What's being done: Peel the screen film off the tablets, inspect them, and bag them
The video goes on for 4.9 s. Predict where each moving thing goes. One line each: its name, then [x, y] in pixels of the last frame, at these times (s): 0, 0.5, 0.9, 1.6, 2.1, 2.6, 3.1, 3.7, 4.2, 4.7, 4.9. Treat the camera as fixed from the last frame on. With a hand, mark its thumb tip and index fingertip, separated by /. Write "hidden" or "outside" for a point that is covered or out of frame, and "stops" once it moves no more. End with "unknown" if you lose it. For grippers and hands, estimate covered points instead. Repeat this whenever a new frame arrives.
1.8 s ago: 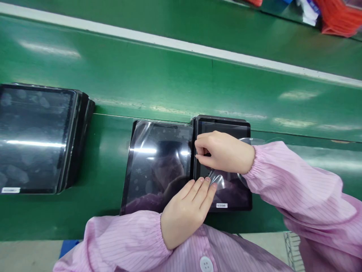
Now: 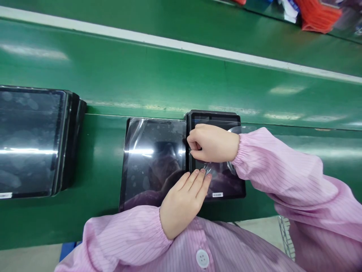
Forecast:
clear screen film: [220, 156] [220, 158] [224, 163] [225, 166] [230, 166] [225, 169] [226, 171] [226, 174] [219, 183] [206, 176] [197, 171]
left hand: [204, 189]/[210, 176] [205, 189]/[210, 176] [207, 192]/[212, 177] [174, 181]/[192, 163] [178, 182]/[194, 165] [210, 195]/[212, 160] [196, 179]/[207, 154] [197, 180]/[201, 150] [189, 176]/[201, 153] [188, 176]/[194, 150] [186, 176]/[191, 150]
right hand: [195, 148]/[198, 153] [196, 149]/[200, 152] [196, 150]/[202, 152] [241, 147]/[232, 149] [236, 140]/[232, 148] [229, 142]/[218, 136] [231, 135]/[227, 135] [241, 136]/[233, 120] [218, 229]/[219, 168] [213, 228]/[205, 204] [218, 233]/[197, 207]

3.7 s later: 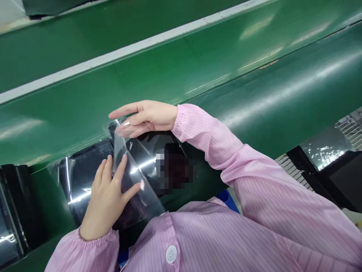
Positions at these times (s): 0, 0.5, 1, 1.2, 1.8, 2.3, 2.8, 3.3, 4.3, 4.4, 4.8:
black tablet: [152, 159] [152, 159] [152, 159] [152, 159] [152, 159] [152, 159] [152, 159] [155, 154] [152, 162] [151, 163] [136, 178]
black tablet: [96, 190] [96, 190] [96, 190] [96, 190] [96, 190] [96, 190] [96, 190] [96, 190] [92, 200] [87, 203] [61, 210]
clear screen film: [135, 170] [123, 184] [123, 179] [118, 178] [153, 152] [147, 150] [153, 155] [154, 155] [157, 156] [156, 157] [147, 166]
left hand: [141, 180]/[126, 154] [138, 179]/[127, 156] [134, 180]/[125, 156] [135, 181]/[125, 156] [138, 180]/[124, 155] [135, 179]/[124, 155] [138, 181]/[123, 156] [123, 176]/[88, 161] [60, 215]/[65, 200] [54, 219]/[69, 198] [7, 227]/[45, 196]
right hand: [130, 129]/[111, 119] [129, 226]/[104, 174] [128, 227]/[104, 211] [130, 230]/[115, 213] [197, 156]/[186, 152] [184, 138]/[165, 146] [177, 123]/[154, 121] [168, 146]/[166, 123] [162, 138]/[167, 134] [162, 137]/[165, 132] [142, 141]/[153, 133]

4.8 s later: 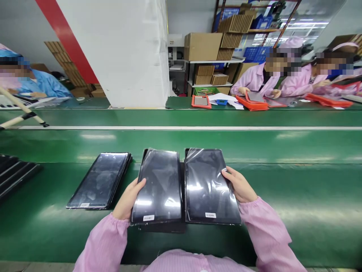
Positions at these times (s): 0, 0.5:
black tablet: [209, 186] [204, 164]
black tablet: [159, 187] [198, 163]
clear screen film: [209, 186] [203, 164]
left hand: [152, 178]/[152, 176] [194, 170]/[188, 162]
right hand: [218, 170]/[218, 170] [222, 155]/[220, 151]

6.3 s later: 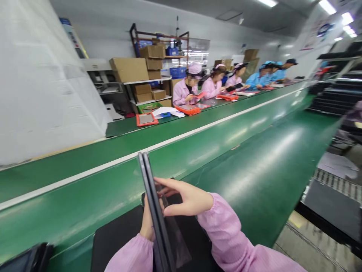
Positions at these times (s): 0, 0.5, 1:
black tablet: [159, 215] [161, 210] [168, 206]
black tablet: [153, 215] [154, 213] [160, 209]
right hand: [162, 222]/[151, 178] [157, 201]/[151, 174] [159, 204]/[153, 173]

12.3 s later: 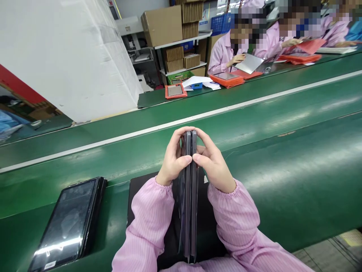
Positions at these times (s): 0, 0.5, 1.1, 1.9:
left hand: [193, 154]/[193, 130] [196, 157]/[195, 130] [187, 152]/[181, 128] [198, 177]/[195, 137]
right hand: [189, 154]/[188, 128] [190, 157]/[189, 128] [189, 155]/[182, 139] [193, 175]/[190, 130]

